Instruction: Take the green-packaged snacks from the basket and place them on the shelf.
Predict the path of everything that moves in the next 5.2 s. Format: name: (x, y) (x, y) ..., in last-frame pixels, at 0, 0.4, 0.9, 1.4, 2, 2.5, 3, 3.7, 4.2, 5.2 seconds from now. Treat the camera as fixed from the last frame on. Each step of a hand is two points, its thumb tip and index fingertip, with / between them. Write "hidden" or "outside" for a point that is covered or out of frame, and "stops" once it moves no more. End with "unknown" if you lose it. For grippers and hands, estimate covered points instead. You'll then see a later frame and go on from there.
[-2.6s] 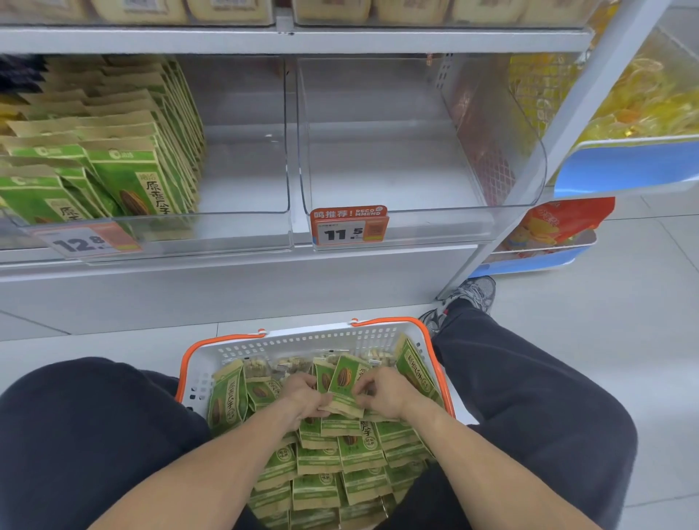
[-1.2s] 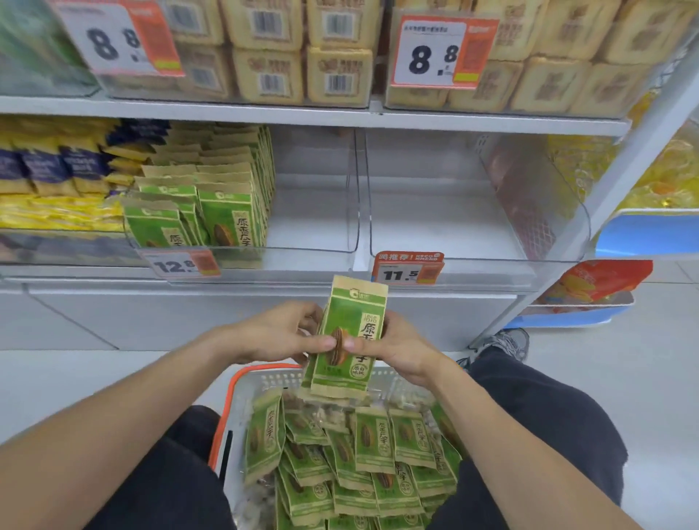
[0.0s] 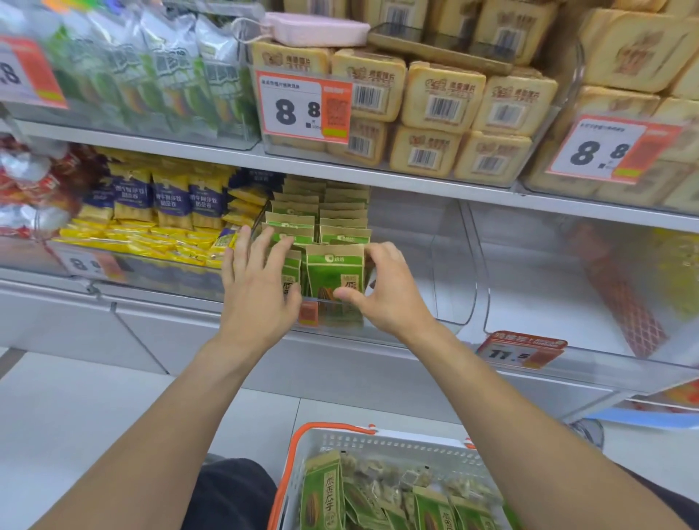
stack of green seed packets: (435, 511) (435, 511) (435, 511) (435, 511) (435, 511) (435, 511) outside (446, 526) (464, 501) (472, 386)
left hand: (293, 288)/(287, 240) (297, 286)/(289, 241) (300, 260)/(302, 234) (306, 266)/(305, 241) (385, 461)/(387, 466) (386, 508)/(385, 506) (419, 520)/(405, 494) (409, 523)/(394, 487) (445, 501)/(451, 477) (489, 382)/(449, 341)
right hand: (333, 289)/(351, 253) (344, 265)/(359, 251) (335, 267)/(349, 235) (346, 289)/(365, 230) (439, 459)/(433, 455) (478, 528)/(489, 508) outside/(462, 521) outside/(472, 486) (472, 522)/(465, 485) (475, 395)/(467, 354)

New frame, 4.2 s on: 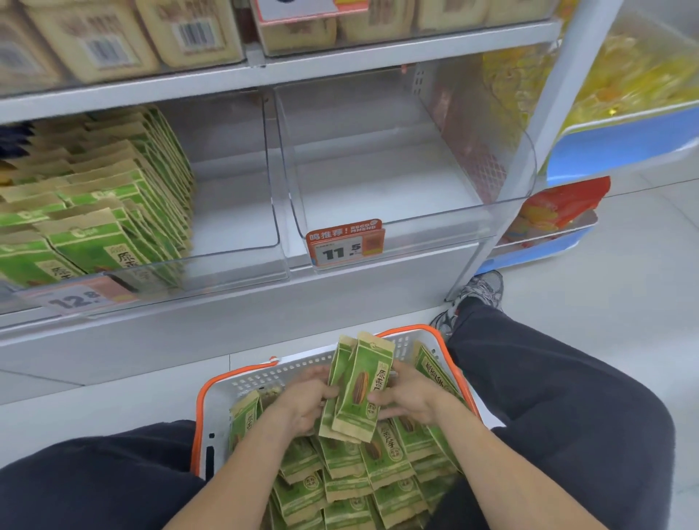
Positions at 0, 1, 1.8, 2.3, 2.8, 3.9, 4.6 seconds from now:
stack of green seed packets: (360, 388) (261, 304) (193, 179) (184, 157) (197, 142) (191, 146) (191, 146)
left hand: (339, 396)/(344, 374) (242, 299)/(237, 265) (100, 265)/(64, 232) (107, 274)/(56, 226) (104, 273)/(57, 223) (193, 321)/(192, 302) (261, 446)/(248, 421)
right hand: (367, 403)/(364, 374) (263, 311)/(272, 270) (192, 171)/(215, 156) (185, 131)/(183, 144) (190, 154)/(219, 137) (176, 278)/(178, 259) (288, 432)/(308, 416)

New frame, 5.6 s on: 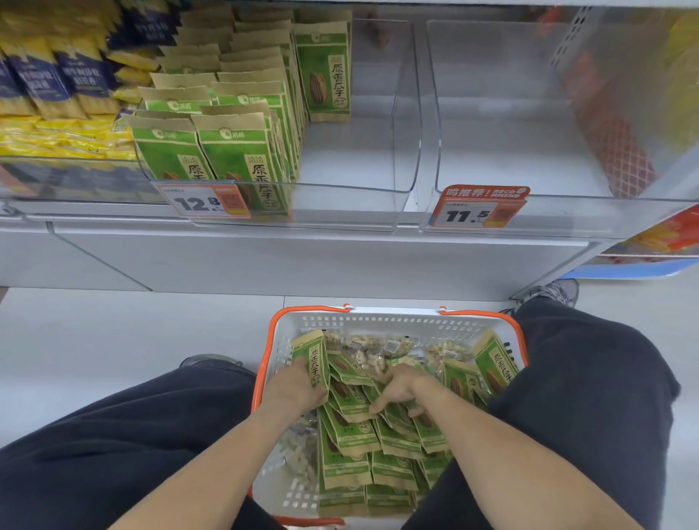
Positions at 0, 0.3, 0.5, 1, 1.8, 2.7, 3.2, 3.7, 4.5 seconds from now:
stack of green seed packets: (382, 413) (386, 411) (389, 414) (406, 389) (420, 290) (362, 181) (342, 91) (323, 83) (323, 86)
left hand: (323, 387)/(306, 365) (341, 392)/(326, 392) (347, 394)/(333, 396) (381, 372)/(376, 384) (404, 300)/(412, 254) (343, 195)/(355, 145) (278, 151)/(257, 92) (271, 181)/(260, 99) (273, 183)/(260, 99)
right hand: (370, 411)/(383, 377) (369, 427)/(395, 375) (376, 428)/(400, 380) (390, 395)/(417, 371) (414, 307)/(422, 277) (357, 213)/(374, 166) (349, 124)/(367, 67) (319, 93)/(347, 63) (324, 81)/(344, 63)

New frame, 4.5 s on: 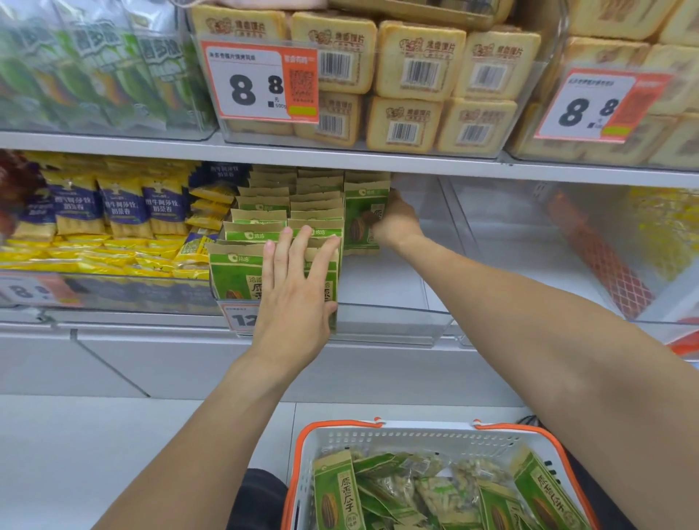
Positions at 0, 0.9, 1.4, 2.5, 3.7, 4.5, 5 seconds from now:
stack of green seed packets: hidden outside outside outside (462, 488) (434, 409) (420, 363)
left hand: (332, 303)/(333, 236) (373, 316)/(369, 292) outside/(358, 500) outside outside/(454, 483) (456, 388)/(440, 387) (435, 335)/(408, 333)
right hand: (366, 212)/(381, 198) (414, 265)/(415, 260) (435, 509)/(435, 505) outside/(466, 522) (486, 514)/(474, 461) (458, 428)/(447, 394) (414, 384)/(428, 320)

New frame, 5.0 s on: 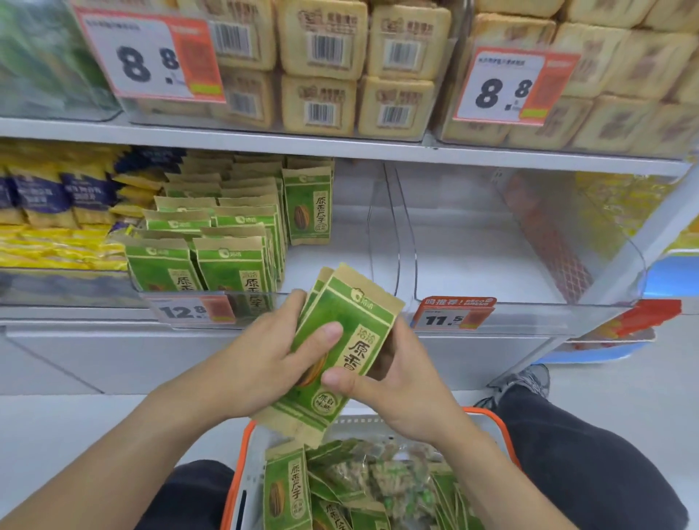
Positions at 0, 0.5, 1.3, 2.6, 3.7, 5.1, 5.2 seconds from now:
stack of green seed packets: (336, 352) (322, 227) (307, 223) stops
stack of green seed packets: (286, 488) (286, 488) (286, 488) (290, 502) (299, 487) (408, 405) (394, 408)
left hand: (340, 323)/(327, 322) (287, 292)/(266, 255) (284, 294)/(267, 252) (304, 473)/(299, 454) (301, 507)/(268, 478) (435, 482)/(412, 413) (430, 457)/(403, 405)
right hand: (321, 373)/(350, 308) (317, 244)/(339, 206) (301, 231)/(330, 212) (355, 475)/(356, 469) (352, 522)/(354, 519) (420, 458)/(411, 418) (408, 466)/(403, 429)

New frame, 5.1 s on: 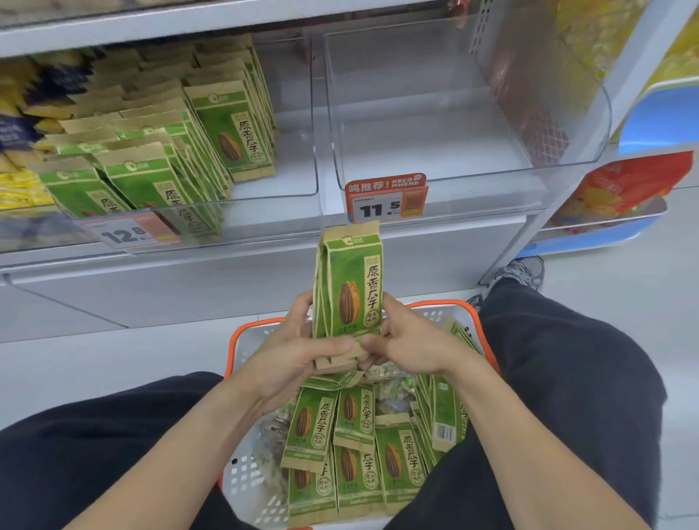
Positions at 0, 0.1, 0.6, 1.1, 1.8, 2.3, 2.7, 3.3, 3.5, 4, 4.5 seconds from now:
stack of green seed packets: (349, 295) (334, 299) (304, 251) (199, 154) (219, 134) (231, 148) stops
stack of green seed packets: (443, 413) (443, 413) (443, 413) (443, 413) (443, 413) (443, 413) (443, 413) (443, 413) (443, 413) (444, 406) (429, 379)
left hand: (355, 351)/(345, 299) (355, 332)/(336, 293) (289, 262)/(299, 238) (156, 168)/(178, 176) (173, 202)/(170, 190) (174, 206)/(175, 198) (202, 218)/(205, 223) (361, 352)/(361, 359) (401, 386)/(399, 382) (435, 429)/(414, 399) (399, 386)/(400, 364)
right hand: (360, 339)/(355, 307) (346, 345)/(344, 316) (312, 272)/(325, 240) (197, 183)/(232, 148) (228, 154)/(239, 111) (229, 142)/(263, 123) (235, 137)/(252, 84) (418, 336)/(426, 321) (450, 358)/(452, 331) (440, 391)/(452, 371) (419, 373)/(442, 347)

